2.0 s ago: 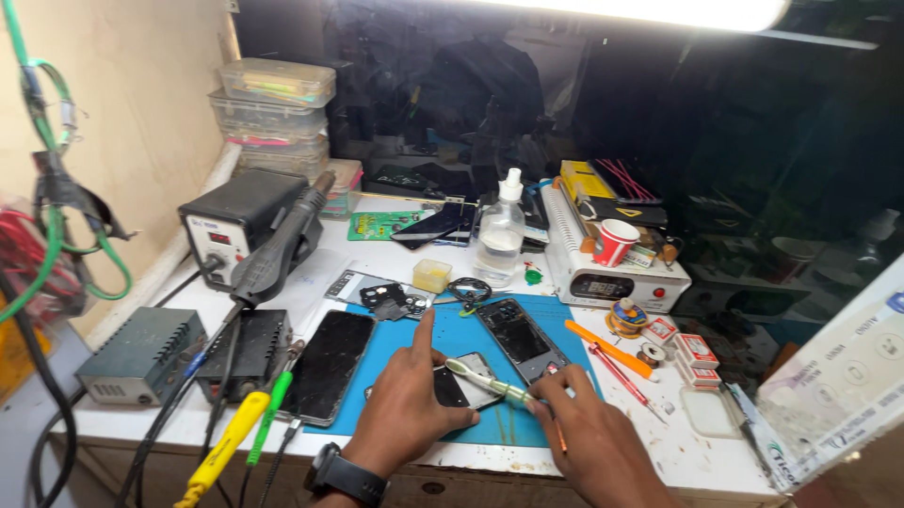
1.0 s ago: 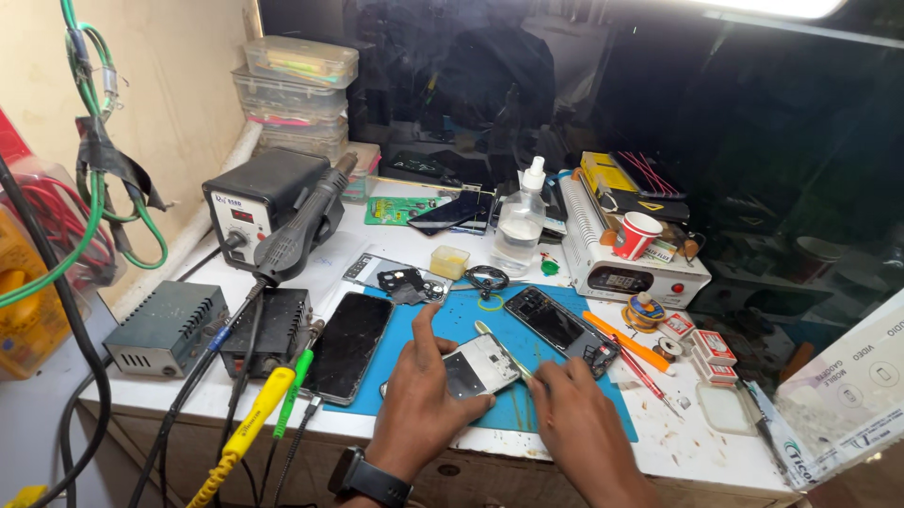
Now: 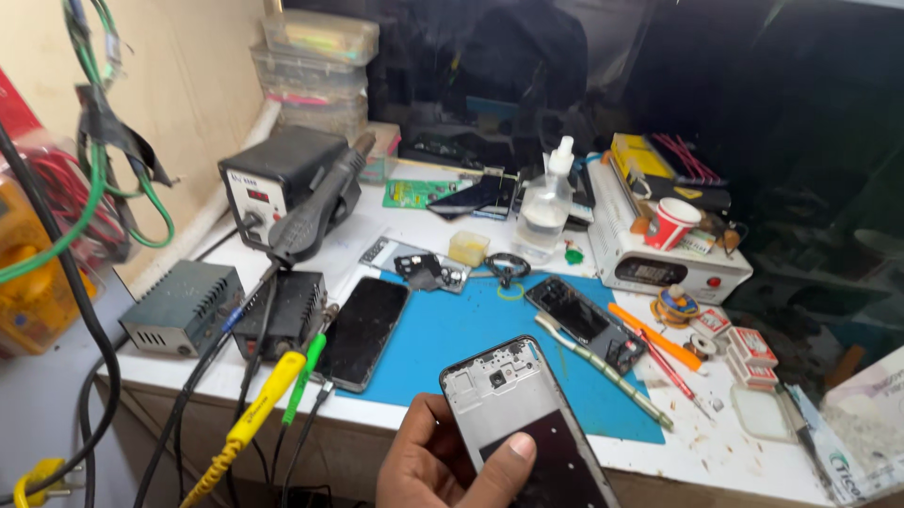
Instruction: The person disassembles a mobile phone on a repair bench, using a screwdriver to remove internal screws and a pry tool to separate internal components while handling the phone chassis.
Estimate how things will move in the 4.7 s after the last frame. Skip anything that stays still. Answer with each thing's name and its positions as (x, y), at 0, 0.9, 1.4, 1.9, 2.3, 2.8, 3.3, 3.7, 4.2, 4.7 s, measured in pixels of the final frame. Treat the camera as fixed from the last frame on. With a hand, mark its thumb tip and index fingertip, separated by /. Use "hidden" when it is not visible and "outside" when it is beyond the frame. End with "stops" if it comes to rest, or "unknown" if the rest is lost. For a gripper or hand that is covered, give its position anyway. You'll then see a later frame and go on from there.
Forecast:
grey phone chassis with black panel: (525, 435) (539, 482) (567, 503) outside (555, 507) (546, 505) (543, 498) (547, 497) (559, 501) (539, 501)
copper-handled blade pry tool: (645, 455) outside (685, 482) (635, 484) (622, 480) outside outside (685, 505) (668, 463) (612, 465)
left hand: (518, 429)/(489, 398) (524, 467)/(504, 446) (558, 497)/(542, 476) (556, 505)/(540, 483) (550, 500)/(535, 478) (550, 507)/(535, 482) (541, 503)/(526, 477) (532, 499)/(517, 471) outside/(541, 478) outside/(544, 476)
right hand: (558, 490)/(551, 487) outside (672, 433)/(645, 467) outside (640, 497)/(632, 503) outside/(605, 490) (606, 500)/(608, 496) (647, 479)/(632, 477) (605, 445)/(607, 454) (544, 483)/(559, 476)

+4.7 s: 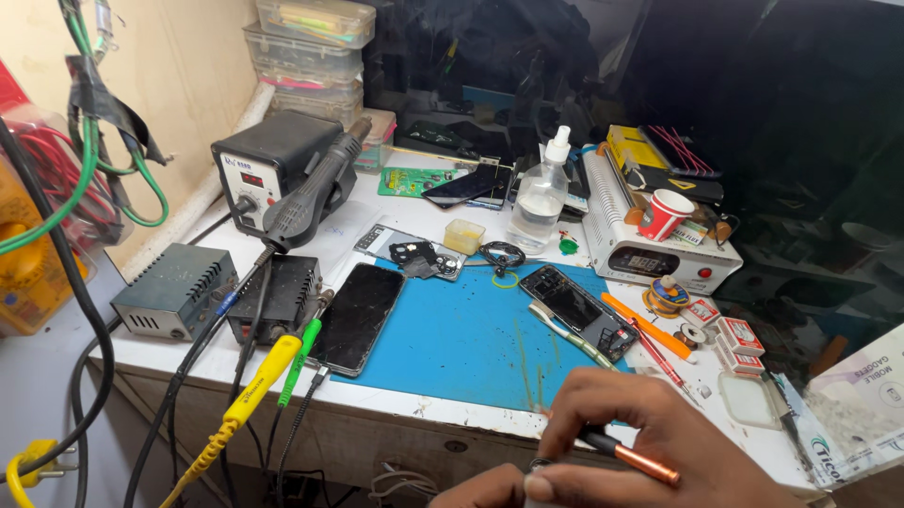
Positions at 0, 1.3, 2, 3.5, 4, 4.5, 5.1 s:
grey phone chassis with black panel: (537, 488) (558, 495) (501, 308) hidden hidden hidden hidden
copper-handled blade pry tool: (614, 449) (619, 450) (610, 346) hidden hidden hidden hidden
left hand: (547, 497)/(545, 461) (542, 487)/(546, 459) (468, 280)/(463, 276) (518, 272)/(522, 312) (500, 290)/(507, 321) (518, 288)/(518, 336) (509, 287)/(511, 336)
right hand: (548, 464)/(561, 459) (570, 455)/(570, 439) (557, 329)/(563, 315) unknown

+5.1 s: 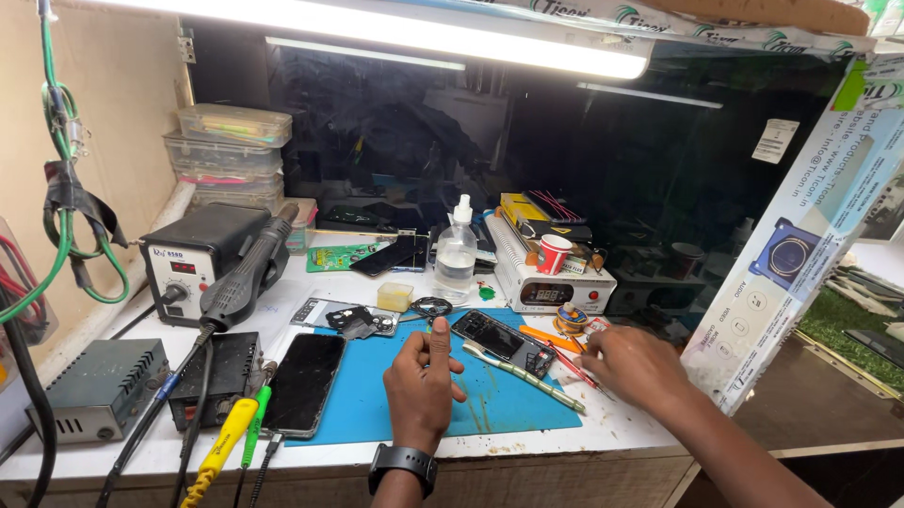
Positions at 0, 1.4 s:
right hand: (585, 360)/(601, 358) (612, 368)/(629, 347)

